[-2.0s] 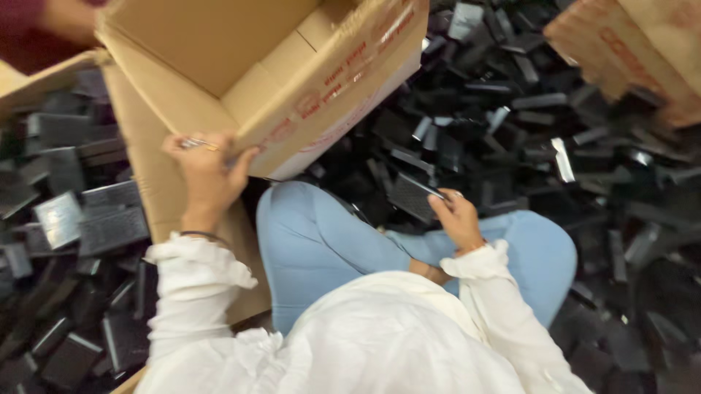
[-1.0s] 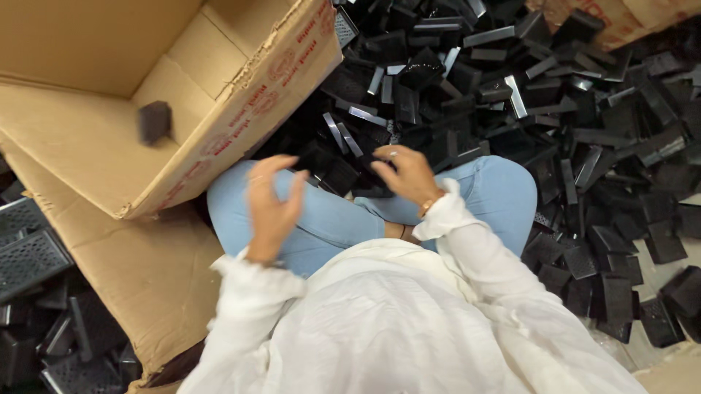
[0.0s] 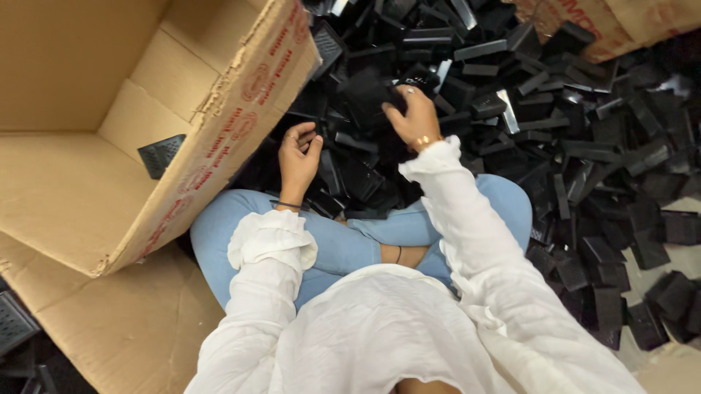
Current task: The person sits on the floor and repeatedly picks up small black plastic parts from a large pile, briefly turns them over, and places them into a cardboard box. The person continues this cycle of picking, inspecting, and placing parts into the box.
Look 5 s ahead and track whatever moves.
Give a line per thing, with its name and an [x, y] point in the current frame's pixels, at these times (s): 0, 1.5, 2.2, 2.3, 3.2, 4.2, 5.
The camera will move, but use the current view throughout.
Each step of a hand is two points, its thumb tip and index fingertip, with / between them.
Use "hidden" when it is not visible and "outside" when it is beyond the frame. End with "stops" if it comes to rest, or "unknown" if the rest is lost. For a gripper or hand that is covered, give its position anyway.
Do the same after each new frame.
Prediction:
black perforated plastic case: hidden [317, 168] [363, 160] [359, 159] [345, 173] [346, 170] [345, 178]
left hand: [319, 136]/[312, 124] [301, 141]/[296, 133] [358, 159]/[360, 163] [353, 156]/[357, 159] [299, 145]/[331, 138] [303, 150]/[328, 143] [331, 157]/[329, 152]
right hand: [385, 104]/[394, 87] [351, 77]/[353, 69] [359, 180]/[368, 153] [352, 180]/[365, 149] [348, 200]/[349, 166] [353, 196]/[354, 167] [348, 203]/[347, 175]

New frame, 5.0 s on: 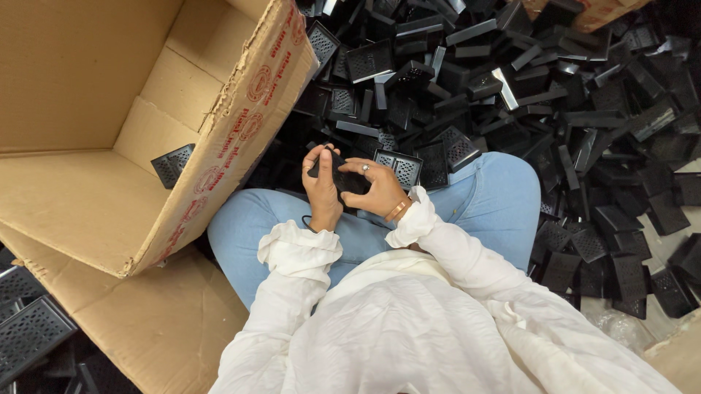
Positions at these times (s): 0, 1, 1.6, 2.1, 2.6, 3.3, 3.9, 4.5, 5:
black perforated plastic case: [400, 169] [400, 169] [400, 169] [390, 164] [316, 164] [356, 168] [344, 165] [335, 170] [328, 155]
left hand: [325, 154]/[322, 149] [321, 152]/[335, 145] [338, 151]/[333, 138] unknown
right hand: [345, 196]/[341, 169] [341, 192]/[344, 164] [368, 177]/[361, 166] [406, 152]/[405, 145] [365, 167]/[366, 160] [371, 182]/[370, 168] [346, 191]/[348, 162] [359, 179]/[352, 165] [372, 172]/[368, 159]

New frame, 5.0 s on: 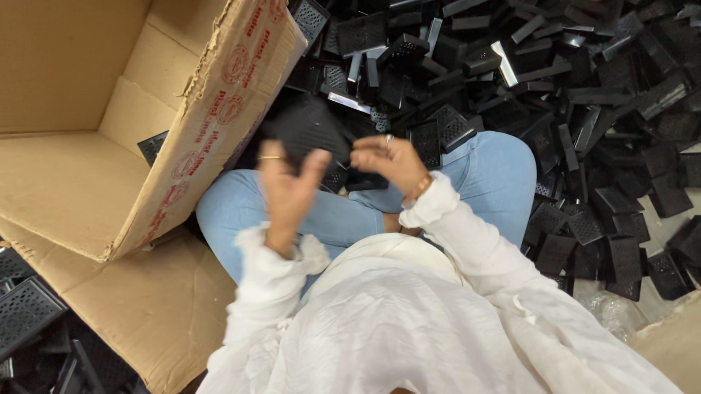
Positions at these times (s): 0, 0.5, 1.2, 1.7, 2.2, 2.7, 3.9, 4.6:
black perforated plastic case: [311, 134] [72, 65] hidden hidden hidden hidden hidden hidden
black perforated plastic case: hidden [380, 72] [304, 139] [311, 150] [341, 138] [341, 148] [173, 91] [170, 92]
left hand: [312, 150]/[291, 137] [91, 74]/[28, 56] [310, 133]/[305, 114] [300, 126]/[294, 117] [306, 129]/[335, 121] [310, 130]/[329, 116] [286, 118]/[241, 92] [281, 120]/[281, 109]
right hand: [365, 152]/[361, 139] [366, 73]/[380, 53] [361, 164]/[363, 142] [374, 124]/[374, 114] [344, 151]/[357, 125] [334, 170]/[341, 137] [381, 73]/[384, 69] [351, 166]/[342, 156]

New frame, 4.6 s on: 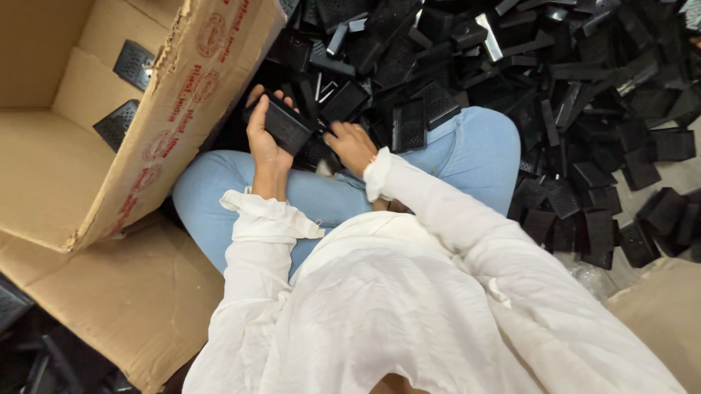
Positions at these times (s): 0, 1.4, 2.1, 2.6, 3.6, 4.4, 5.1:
black perforated plastic case: [285, 125] [303, 138] [321, 108] [315, 124] outside hidden hidden
left hand: [260, 100]/[260, 89] [292, 110]/[287, 105] [299, 101]/[311, 113] [272, 101]/[305, 88] outside [266, 94]/[275, 83] [270, 100]/[278, 88]
right hand: [336, 148]/[326, 138] [375, 70]/[381, 63] [318, 131]/[332, 96] [316, 149]/[320, 118] [390, 72]/[396, 61] [390, 187]/[388, 150] [434, 52]/[451, 37]

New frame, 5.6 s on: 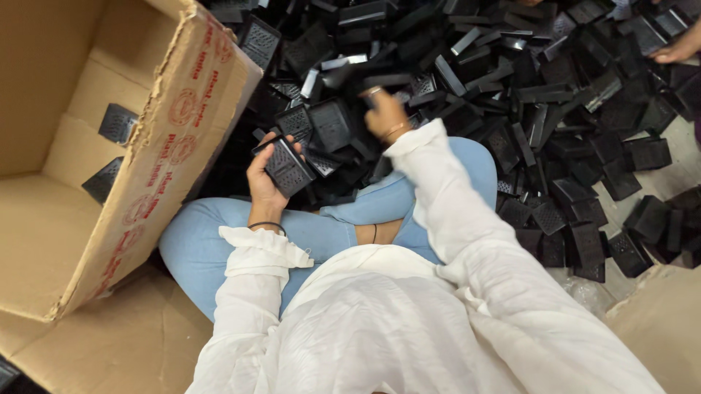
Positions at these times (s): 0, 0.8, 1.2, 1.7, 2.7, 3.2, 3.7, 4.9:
black perforated plastic case: [285, 166] [270, 167] [272, 169] [274, 162] [274, 156] [275, 157] [277, 159] [283, 163]
left hand: [267, 147]/[272, 133] [245, 149]/[251, 134] [249, 150]/[255, 136] [250, 144]/[255, 130] [249, 134]/[253, 121] [251, 136]/[254, 124] [252, 140]/[257, 129] [259, 142]/[263, 131]
right hand: [368, 107]/[359, 87] [399, 123]/[410, 103] [339, 99]/[350, 83] [358, 199]/[358, 149] [364, 160]/[363, 155] [402, 130]/[412, 92] [360, 106]/[368, 79] [372, 109]/[395, 88]

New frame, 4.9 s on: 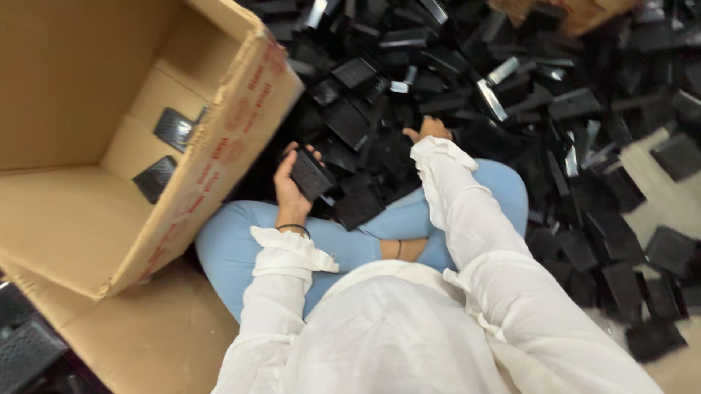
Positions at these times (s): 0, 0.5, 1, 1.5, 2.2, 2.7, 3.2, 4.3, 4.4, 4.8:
black perforated plastic case: [310, 173] [314, 171] [325, 167] [330, 176] [301, 142] [97, 142] [108, 169] stops
black perforated plastic case: hidden hidden hidden hidden hidden hidden [318, 166] [349, 160] [349, 165] [333, 174]
left hand: [291, 152]/[294, 141] [269, 149]/[300, 142] [280, 146]/[307, 133] [322, 152]/[317, 138] [309, 174]/[299, 160] [323, 145]/[310, 125] [303, 149]/[304, 131] [342, 158]/[345, 163] [337, 158]/[339, 158] [279, 152]/[320, 138]
right hand: [401, 129]/[425, 110] [387, 154]/[407, 115] [328, 194]/[330, 162] [343, 185]/[339, 156] [357, 165]/[354, 149] [351, 93]/[351, 74] [339, 48]/[333, 35] [353, 178]/[367, 141] [344, 187]/[355, 151] [334, 200]/[338, 172]

